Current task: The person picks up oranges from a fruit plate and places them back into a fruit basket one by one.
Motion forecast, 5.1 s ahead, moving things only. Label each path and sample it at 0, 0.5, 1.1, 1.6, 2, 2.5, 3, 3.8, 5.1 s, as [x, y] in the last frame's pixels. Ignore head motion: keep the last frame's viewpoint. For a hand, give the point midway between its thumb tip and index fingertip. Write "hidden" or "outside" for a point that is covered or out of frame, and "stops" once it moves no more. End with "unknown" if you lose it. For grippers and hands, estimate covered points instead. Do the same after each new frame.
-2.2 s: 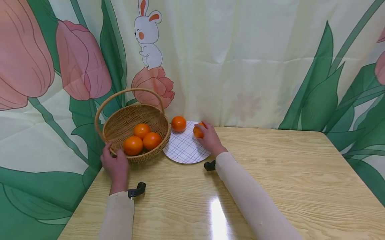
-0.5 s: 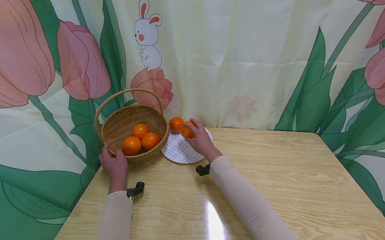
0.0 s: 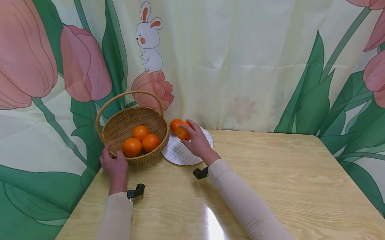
orange: [183, 131] [178, 130] [169, 130] [161, 131] [156, 134] [151, 138] [148, 139] [141, 148] [141, 148]
right hand: [181, 133] [176, 133] [167, 132] [158, 134] [153, 137] [148, 140] [145, 141] [153, 141] [172, 128]

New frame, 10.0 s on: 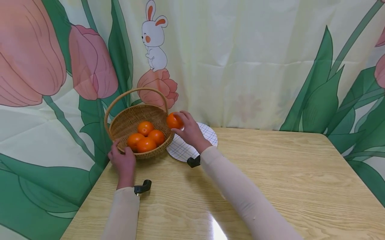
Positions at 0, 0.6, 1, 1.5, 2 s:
orange: [175, 121] [166, 123] [162, 125] [162, 135] [163, 135]
right hand: [174, 122] [164, 124] [161, 126] [161, 129] [173, 132]

